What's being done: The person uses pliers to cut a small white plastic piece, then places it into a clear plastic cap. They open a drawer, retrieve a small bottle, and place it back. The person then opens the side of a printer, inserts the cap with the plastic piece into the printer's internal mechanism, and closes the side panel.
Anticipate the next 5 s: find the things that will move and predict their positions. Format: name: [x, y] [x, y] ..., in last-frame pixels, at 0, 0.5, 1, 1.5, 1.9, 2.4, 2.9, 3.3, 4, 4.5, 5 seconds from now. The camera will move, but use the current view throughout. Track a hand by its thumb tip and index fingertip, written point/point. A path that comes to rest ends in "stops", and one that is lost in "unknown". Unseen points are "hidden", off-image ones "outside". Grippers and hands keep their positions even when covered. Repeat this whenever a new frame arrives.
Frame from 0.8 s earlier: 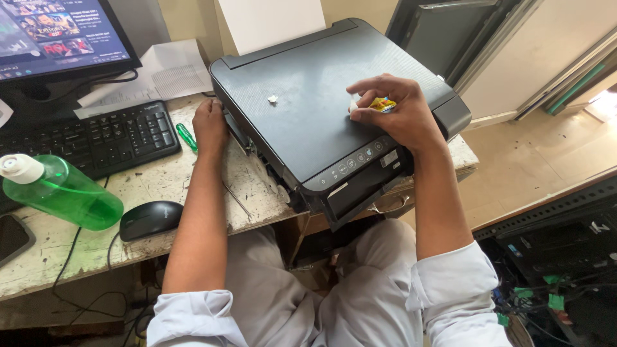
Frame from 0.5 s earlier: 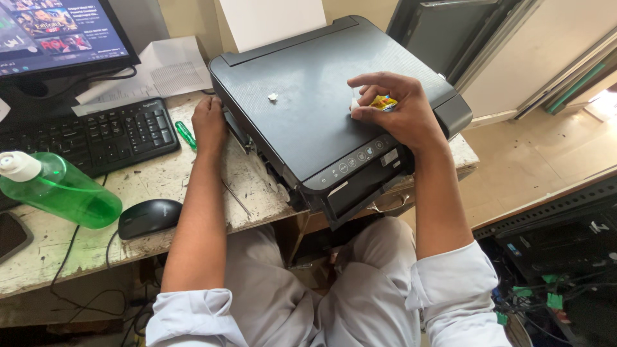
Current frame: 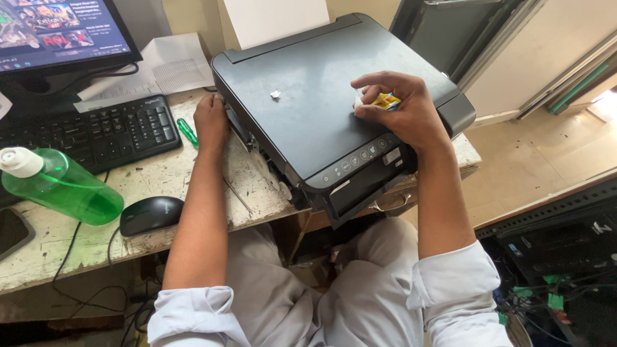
black power cable with plug: [210, 89] [210, 89] [210, 89] [210, 89] [210, 89] [215, 89] [213, 90] [209, 78] [196, 103] stops
left hand: [218, 95]/[225, 103] [218, 94]/[225, 102] [219, 94]/[226, 100] [209, 89]/[203, 91] [223, 161]/[225, 162] [223, 91]/[233, 98] [221, 92]/[231, 93] [211, 84]/[219, 87] [275, 168]/[239, 144] [274, 172]/[245, 145] [271, 171]/[245, 145]
right hand: [354, 113]/[353, 85] [354, 114]/[355, 67] [356, 115]/[358, 60] [356, 114]/[355, 69] [357, 113]/[358, 65] stops

